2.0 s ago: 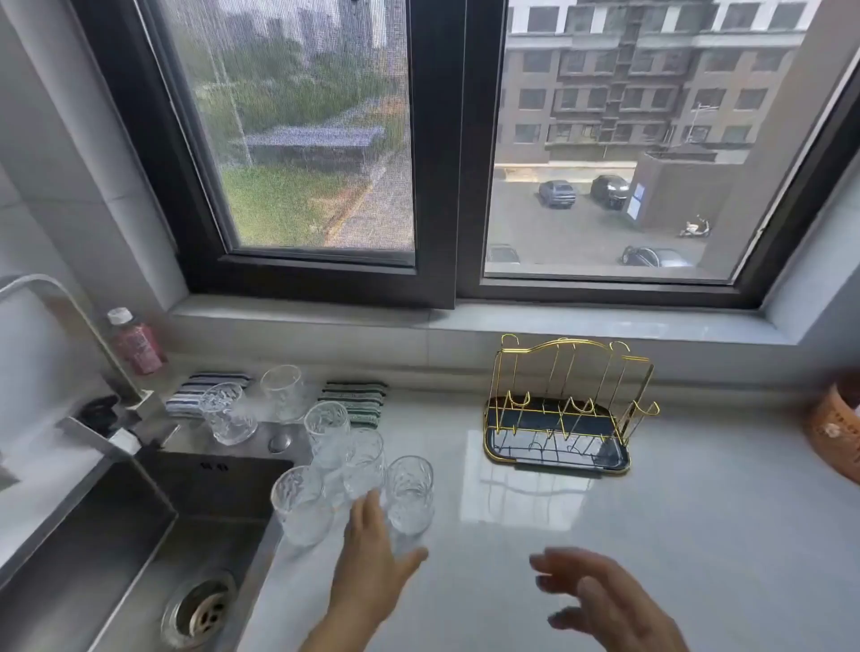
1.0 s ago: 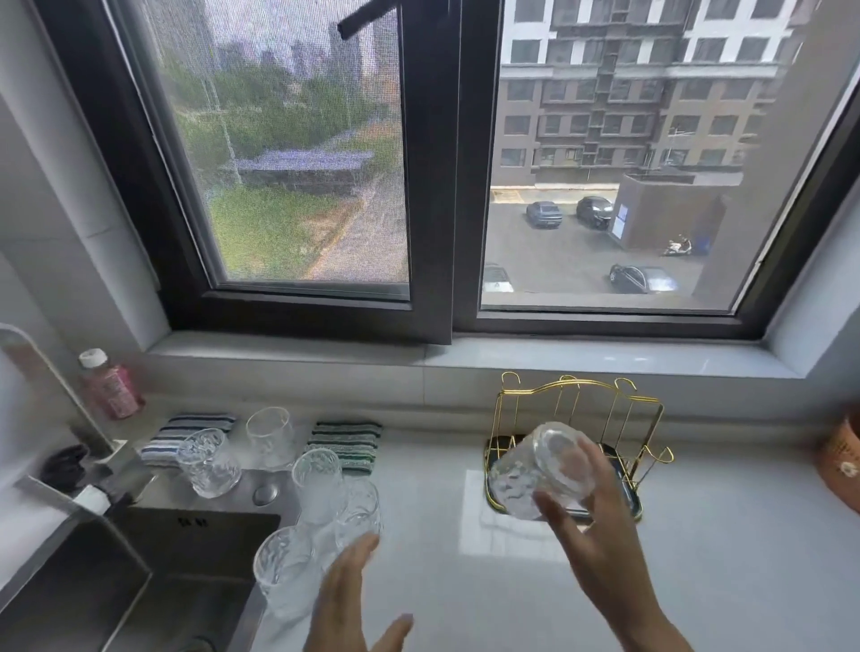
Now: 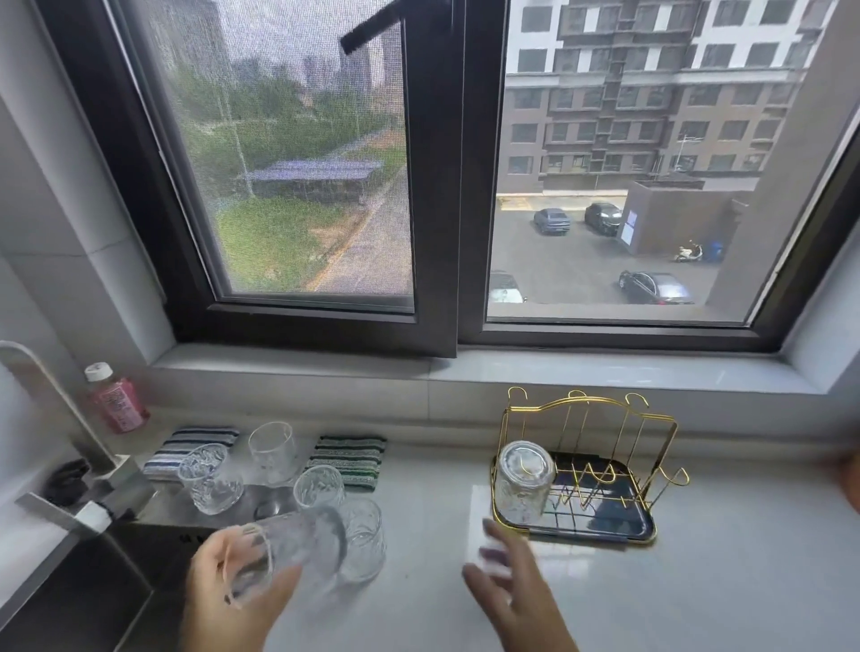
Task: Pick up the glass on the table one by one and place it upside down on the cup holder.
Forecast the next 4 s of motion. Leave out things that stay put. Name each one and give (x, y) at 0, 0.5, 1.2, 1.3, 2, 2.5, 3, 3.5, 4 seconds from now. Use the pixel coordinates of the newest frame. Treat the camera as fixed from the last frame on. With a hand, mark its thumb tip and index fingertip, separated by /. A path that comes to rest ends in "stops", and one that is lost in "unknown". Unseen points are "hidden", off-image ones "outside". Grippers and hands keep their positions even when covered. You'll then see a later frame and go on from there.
clear patterned glass: (285, 554) (629, 440) (592, 490) stops
clear patterned glass: (360, 540) (356, 536) (362, 531) (382, 530) (691, 454) (662, 490) (671, 487) stops
clear patterned glass: (320, 497) (320, 497) (320, 497) (320, 497) (323, 501) (322, 504) (460, 435) (526, 386) (516, 409)
left hand: (307, 572)/(272, 533) (371, 574)/(329, 519) (381, 538)/(339, 493) (393, 542)/(354, 495) (347, 542)/(324, 508) (343, 505)/(298, 461) (456, 459)/(424, 414) (294, 491)/(267, 464) (299, 444)/(256, 410)
right hand: (465, 563)/(476, 518) (607, 439)/(651, 392) (572, 480)/(614, 441) (571, 508)/(582, 474) (664, 463)/(705, 413) (639, 505)/(675, 449) (478, 418)/(469, 392) (507, 385)/(531, 354) (488, 414)/(524, 382)

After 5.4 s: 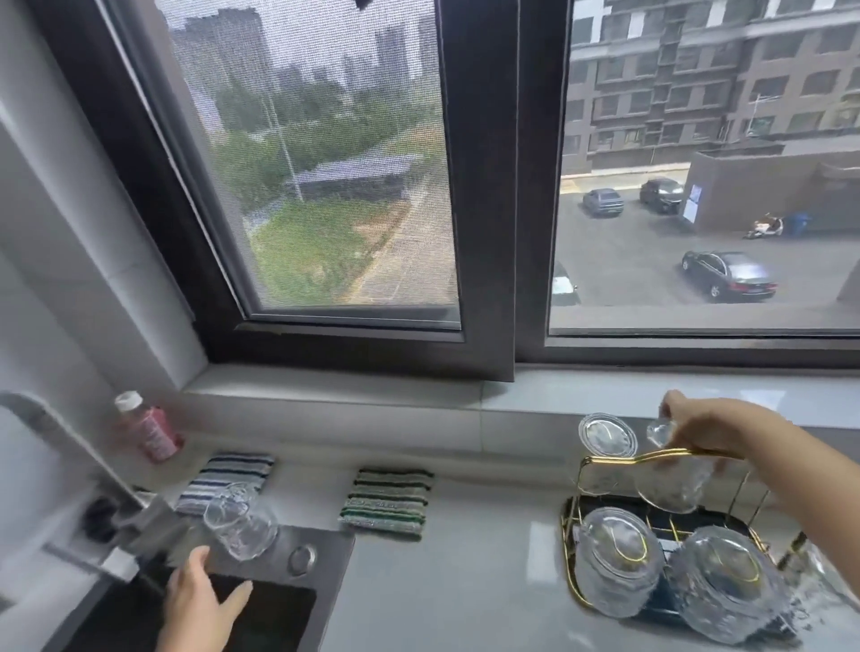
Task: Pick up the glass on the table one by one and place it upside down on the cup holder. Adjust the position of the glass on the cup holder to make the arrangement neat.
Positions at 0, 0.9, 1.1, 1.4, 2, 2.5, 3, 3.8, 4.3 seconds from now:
clear patterned glass: (241, 522) (362, 462) (548, 476) (832, 387) (755, 465) (766, 468) stops
left hand: (244, 609)/(199, 566) (367, 490)/(338, 417) (555, 582)/(481, 410) (513, 562)/(491, 468) (553, 613)/(521, 525) (578, 460)/(565, 411) (592, 456)/(595, 396) (453, 650)/(445, 584) (484, 648)/(514, 636)
right hand: (657, 466)/(662, 423) (516, 462)/(504, 425) (582, 437)/(547, 415) (795, 378)/(857, 340) (711, 467)/(762, 431) (593, 651)/(632, 548) (599, 643)/(635, 556) (593, 576)/(619, 491) (602, 591)/(622, 481)

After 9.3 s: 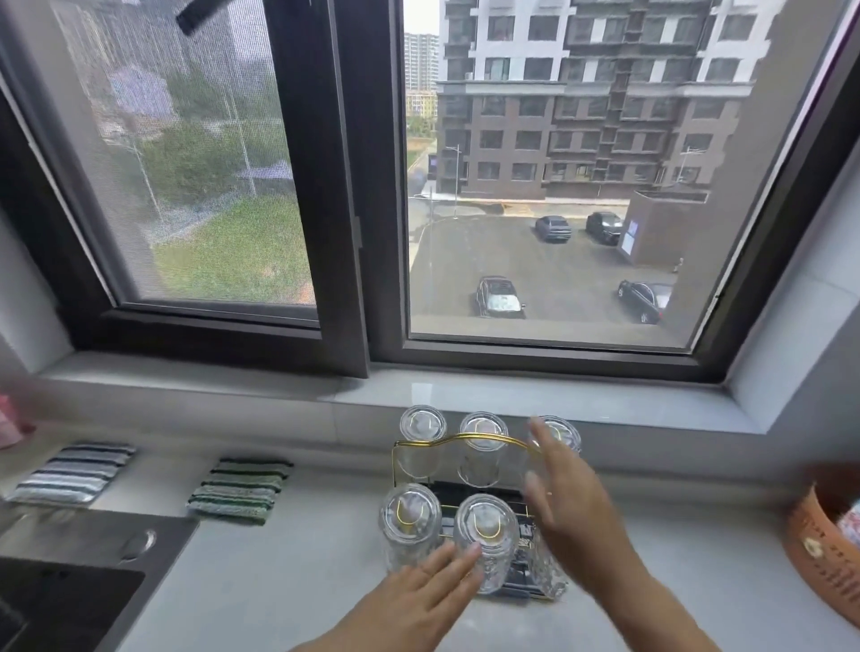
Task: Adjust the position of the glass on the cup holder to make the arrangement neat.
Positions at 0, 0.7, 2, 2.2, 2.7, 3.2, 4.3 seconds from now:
clear patterned glass: (548, 562) (548, 562) (548, 562) (548, 562) (548, 562) (548, 562) (570, 548)
left hand: (454, 599)/(466, 528) (331, 590)/(451, 539) outside/(536, 567) outside/(566, 571) (557, 620)/(595, 557) (553, 643)/(590, 554) (574, 589)/(552, 505)
right hand: (522, 473)/(524, 421) (482, 459)/(477, 407) (600, 491)/(595, 459) (607, 491)/(604, 464) (559, 445)/(571, 411) (547, 452)/(544, 409) (579, 580)/(588, 509)

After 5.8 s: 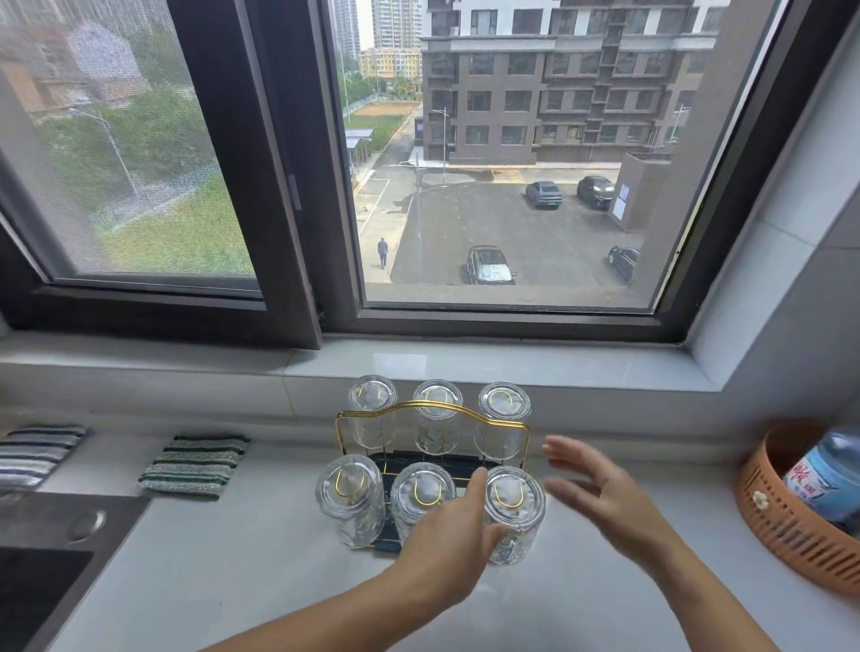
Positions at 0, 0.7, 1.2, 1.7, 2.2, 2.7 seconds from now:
left hand: (505, 515)/(486, 455) (502, 516)/(485, 464) (502, 516)/(486, 461) (503, 520)/(483, 455) (441, 528)/(419, 459) (447, 532)/(423, 449)
right hand: (539, 488)/(538, 443) (504, 419)/(507, 379) (502, 418)/(506, 379) (502, 419)/(510, 379) (508, 410)/(519, 384) (508, 411)/(517, 387)

